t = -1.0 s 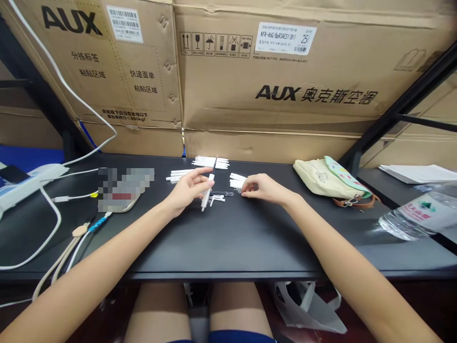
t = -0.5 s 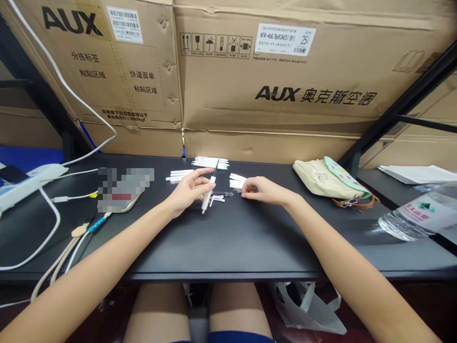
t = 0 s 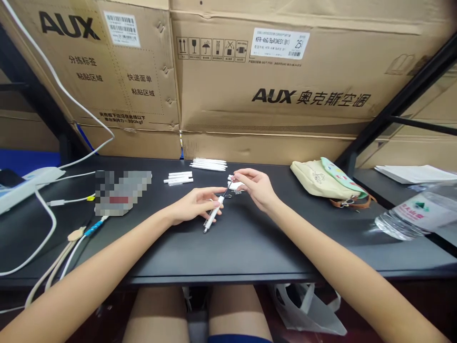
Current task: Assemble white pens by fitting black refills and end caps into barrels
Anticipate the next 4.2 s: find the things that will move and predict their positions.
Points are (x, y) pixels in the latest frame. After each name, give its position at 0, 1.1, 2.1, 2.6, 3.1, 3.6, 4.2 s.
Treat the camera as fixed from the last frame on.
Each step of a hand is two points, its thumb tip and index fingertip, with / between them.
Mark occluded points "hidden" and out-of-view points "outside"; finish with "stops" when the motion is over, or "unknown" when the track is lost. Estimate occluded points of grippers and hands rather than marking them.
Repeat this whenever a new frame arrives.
white pen barrel: (214, 213) (212, 209) (211, 210) (212, 214) (212, 213) (205, 202) (206, 200)
white pen tip section: (234, 185) (239, 175) (247, 174) (237, 180) (235, 179) (225, 185) (227, 189)
right hand: (235, 176)/(234, 176) (243, 174)/(244, 175) (245, 167)/(248, 168) (240, 164)/(241, 174) (236, 167)/(240, 175) (229, 181)/(228, 179) (225, 183)/(235, 191)

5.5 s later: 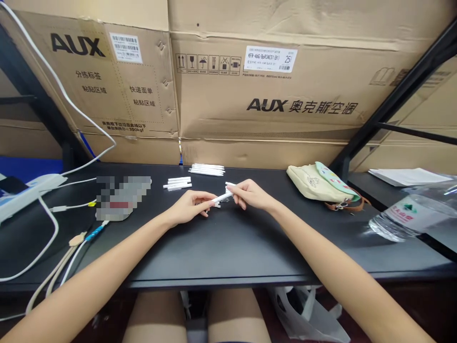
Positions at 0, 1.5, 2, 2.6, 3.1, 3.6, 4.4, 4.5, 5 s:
white pen barrel: (205, 204) (196, 189) (207, 190) (209, 195) (203, 206) (205, 207) (199, 215) (199, 215) (202, 219)
white pen tip section: (226, 195) (215, 187) (218, 200) (220, 197) (224, 193) (225, 200) (226, 201) (225, 203) (236, 188)
left hand: (219, 204)/(221, 203) (209, 190)/(203, 184) (205, 186)/(203, 185) (214, 193)/(213, 186) (219, 198)/(214, 213) (220, 204)/(214, 217) (220, 206)/(217, 217) (222, 208)/(217, 217) (219, 206)/(221, 210)
right hand: (227, 187)/(236, 205) (222, 186)/(223, 188) (216, 204)/(218, 206) (220, 196)/(225, 200) (228, 195)/(225, 192) (225, 199)/(226, 200) (225, 196)/(227, 202) (227, 203)/(227, 203) (234, 191)/(233, 184)

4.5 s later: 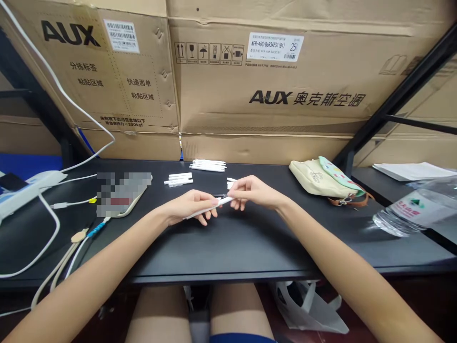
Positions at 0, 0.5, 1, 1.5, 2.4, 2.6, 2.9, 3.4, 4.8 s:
white pen barrel: (201, 211) (204, 215) (199, 213) (196, 212) (196, 211) (193, 209) (193, 207) (193, 210) (199, 207)
white pen tip section: (228, 199) (239, 183) (232, 183) (239, 179) (237, 180) (237, 183) (233, 184) stops
left hand: (224, 203)/(220, 213) (222, 202)/(223, 205) (224, 198)/(222, 204) (220, 195)/(215, 204) (220, 201)/(217, 208) (220, 199)/(215, 207) (219, 196)/(216, 203) (221, 199)/(220, 205) (220, 197)/(221, 190)
right hand: (230, 198)/(229, 198) (236, 187)/(236, 179) (234, 174)/(239, 178) (240, 171)/(245, 176) (238, 171)/(244, 178) (236, 173)/(243, 180) (231, 177)/(236, 184) (227, 185)/(230, 186) (231, 175)/(233, 182)

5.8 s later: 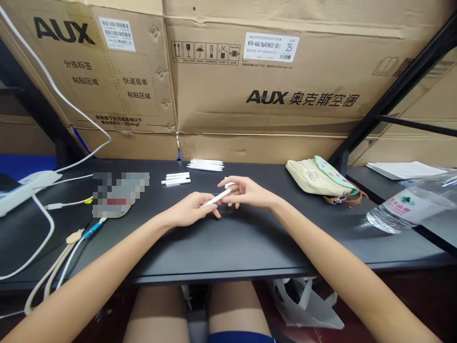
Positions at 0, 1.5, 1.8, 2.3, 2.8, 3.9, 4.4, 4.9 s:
white pen barrel: (206, 206) (205, 200) (200, 184) (198, 193) (196, 192) (199, 162) hidden hidden
white pen tip section: (226, 192) (220, 193) (215, 189) (205, 210) (204, 211) (213, 160) hidden hidden
left hand: (223, 207)/(223, 213) (218, 201)/(222, 202) (196, 174)/(189, 168) (197, 179)/(193, 177) (194, 177)/(190, 176) (178, 170)/(174, 167) (201, 196)/(201, 191) (200, 206)/(201, 206)
right hand: (222, 199)/(219, 196) (219, 185)/(224, 190) (218, 192)/(222, 192) (204, 217)/(201, 220) (204, 216)/(203, 219) (211, 160)/(215, 161) (216, 184)/(214, 185) (211, 207)/(209, 211)

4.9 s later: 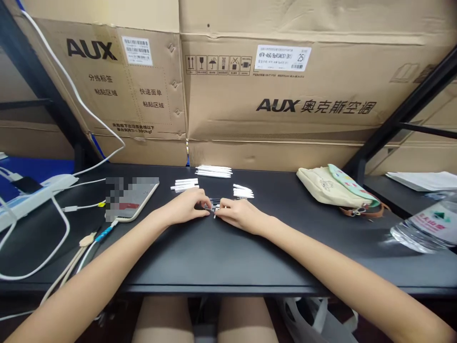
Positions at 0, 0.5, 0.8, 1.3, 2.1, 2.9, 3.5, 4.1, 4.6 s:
white pen barrel: hidden hidden hidden hidden (188, 187) (189, 190) (226, 209) (217, 198) (205, 189)
small white pen plunger: (216, 213) (218, 225) (226, 195) (224, 208) (232, 193) (234, 191) (234, 191) (216, 219) (204, 207)
small clear pen clicker part: (210, 209) (213, 211) (217, 199) (221, 208) (232, 189) (234, 187) (236, 187) hidden hidden
left hand: (209, 213)/(211, 213) (213, 211)/(212, 214) (218, 202)/(216, 205) (223, 210)/(220, 211) (195, 188)/(196, 190) (192, 191)/(193, 190) (232, 210)/(233, 207) (222, 195)/(226, 189) (210, 183)/(208, 179)
right hand: (221, 215)/(218, 218) (222, 223)/(225, 229) (228, 198)/(226, 201) (225, 208)/(225, 208) (230, 193)/(232, 191) (234, 189)/(236, 189) (236, 190)/(237, 190) (216, 234)/(218, 180) (224, 195)/(225, 196)

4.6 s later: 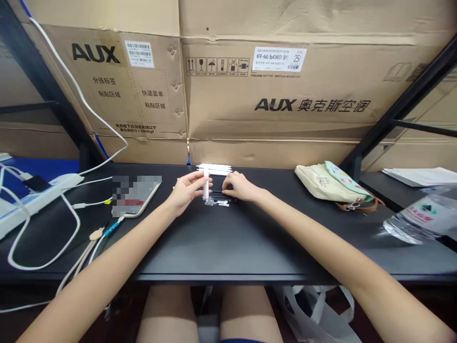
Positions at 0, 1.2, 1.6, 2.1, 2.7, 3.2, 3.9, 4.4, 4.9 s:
white pen barrel: (206, 185) (218, 204) (215, 198) (217, 207) (218, 211) (218, 209) (217, 211) (219, 214) (214, 205)
small white pen plunger: (206, 202) (208, 218) (207, 214) (209, 223) (209, 227) (209, 225) (209, 226) (210, 229) (202, 218)
black pen refill: (218, 191) (232, 187) (227, 178) (230, 183) (230, 190) (230, 186) (232, 186) (233, 193) hidden
white pen tip section: hidden hidden hidden hidden hidden (249, 181) (247, 172) (244, 178) (232, 186)
left hand: (210, 179)/(209, 176) (226, 203)/(226, 201) (223, 197)/(221, 195) (227, 203)/(227, 192) (228, 207)/(229, 198) (228, 206)/(228, 197) (229, 207)/(229, 198) (229, 210)/(231, 202) (227, 203)/(227, 200)
right hand: (224, 191)/(225, 192) (236, 180)/(233, 184) (250, 197)/(244, 199) (242, 191)/(241, 189) (233, 184)/(234, 181) (245, 179)/(247, 180) (247, 167)/(249, 172) (240, 170)/(245, 177) (232, 188)/(235, 187)

